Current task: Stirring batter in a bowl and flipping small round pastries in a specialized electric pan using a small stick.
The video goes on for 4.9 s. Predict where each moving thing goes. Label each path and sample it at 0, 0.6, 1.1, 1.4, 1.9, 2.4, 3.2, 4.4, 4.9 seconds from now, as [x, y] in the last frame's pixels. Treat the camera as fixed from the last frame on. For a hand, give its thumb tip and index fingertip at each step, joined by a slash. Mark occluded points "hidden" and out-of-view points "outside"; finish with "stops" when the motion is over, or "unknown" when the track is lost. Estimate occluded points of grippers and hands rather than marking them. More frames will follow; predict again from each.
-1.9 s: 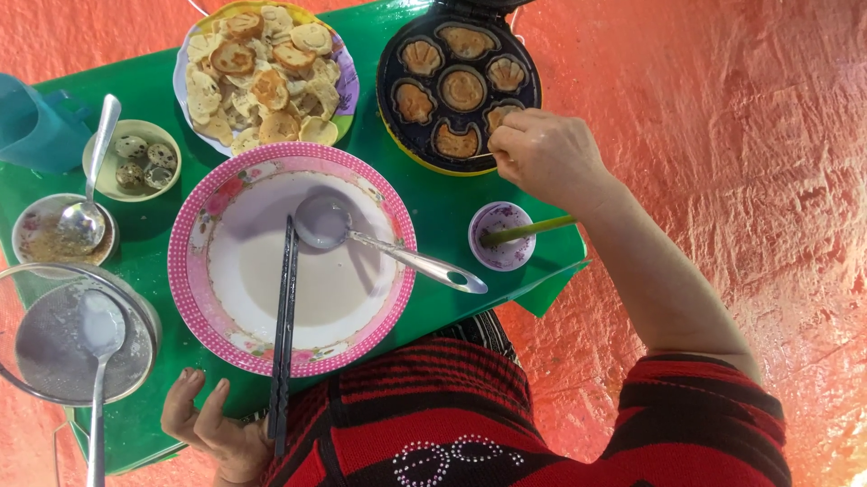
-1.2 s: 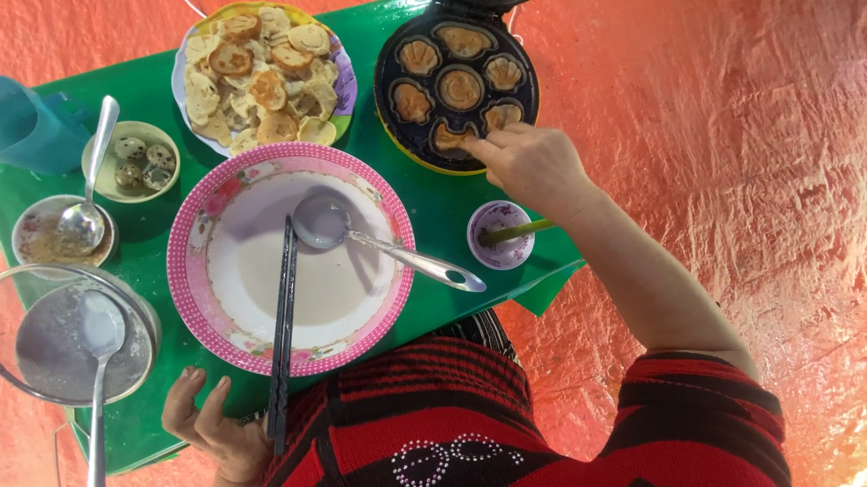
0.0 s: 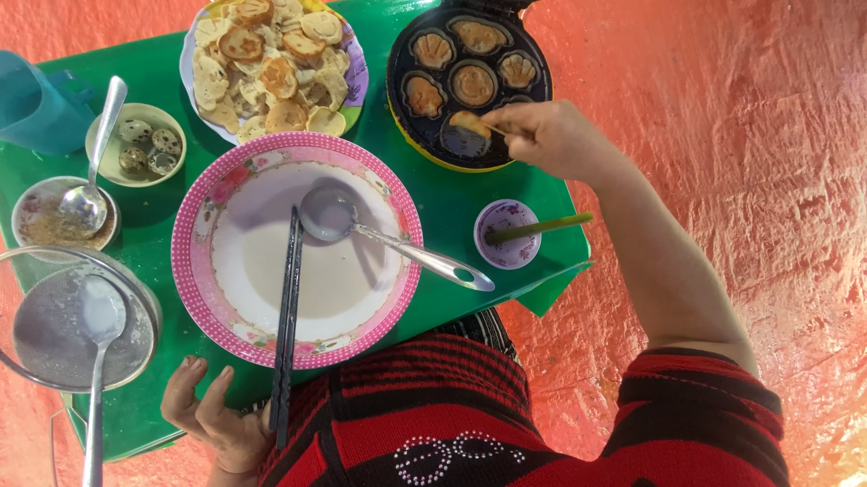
small wooden stick: [496, 130] [488, 157] [495, 100] [485, 105] [491, 95] [497, 84] [493, 111] [513, 59] [491, 103]
round pastry: [473, 84] [473, 84] [473, 84] [473, 84] [473, 86] [474, 83] [471, 89] [484, 62] [471, 88]
right hand: [516, 141]/[489, 121] [512, 163]/[481, 152] [520, 99]/[519, 96] [515, 110]/[516, 104] [510, 105]/[487, 85] [527, 95]/[497, 82] [521, 120]/[487, 101] [536, 64]/[506, 54] [515, 103]/[484, 97]

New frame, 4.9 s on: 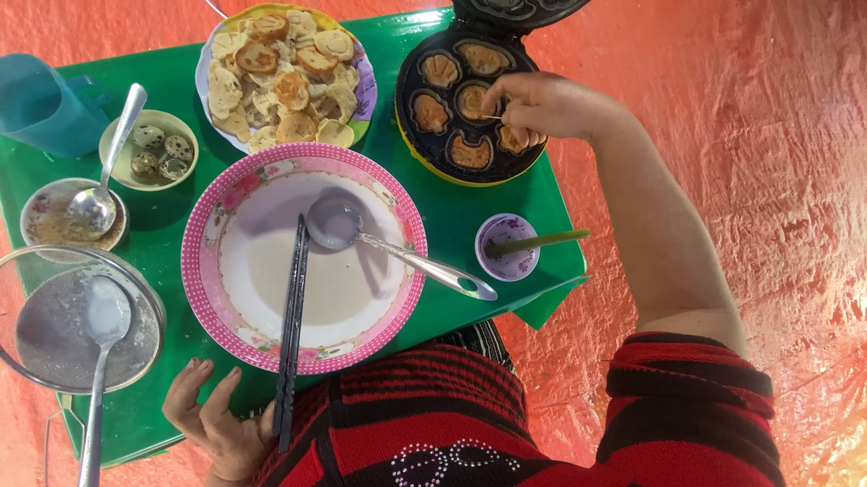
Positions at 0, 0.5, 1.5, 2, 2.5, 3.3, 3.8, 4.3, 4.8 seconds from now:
small wooden stick: [493, 116] [521, 100] [507, 115] [514, 79] [518, 87] [505, 86] [509, 89] [497, 113] hidden
round pastry: [475, 101] [492, 98] [479, 109] [487, 85] [485, 79] [478, 85] [482, 90] [477, 108] [475, 108]
right hand: [517, 118]/[487, 110] [546, 104]/[515, 93] [535, 114]/[497, 114] [547, 85]/[505, 79] [535, 72]/[515, 38] [516, 87]/[497, 75] [520, 92]/[495, 85] [516, 115]/[489, 108] [508, 120]/[485, 114]

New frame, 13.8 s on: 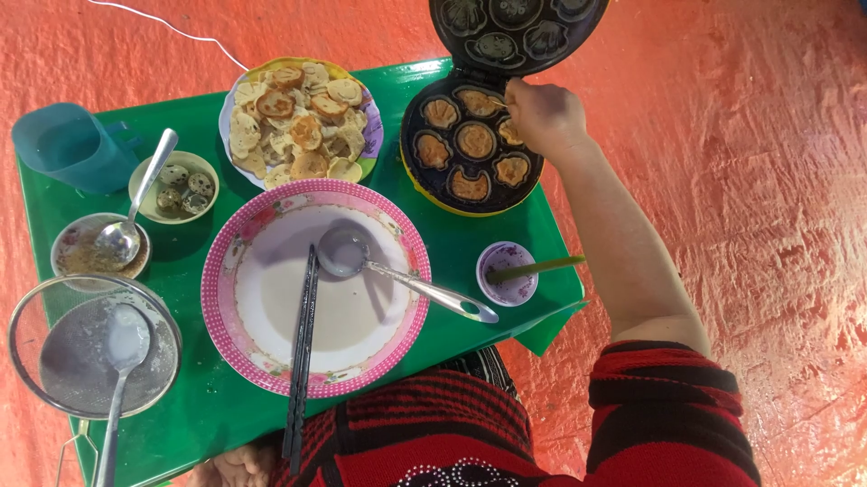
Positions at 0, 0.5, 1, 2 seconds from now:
small wooden stick: [497, 103] [505, 99] [477, 102] [457, 107]
right hand: [513, 109]/[519, 108] [531, 103]/[530, 104] [496, 107]/[502, 103] [474, 107]/[477, 107]

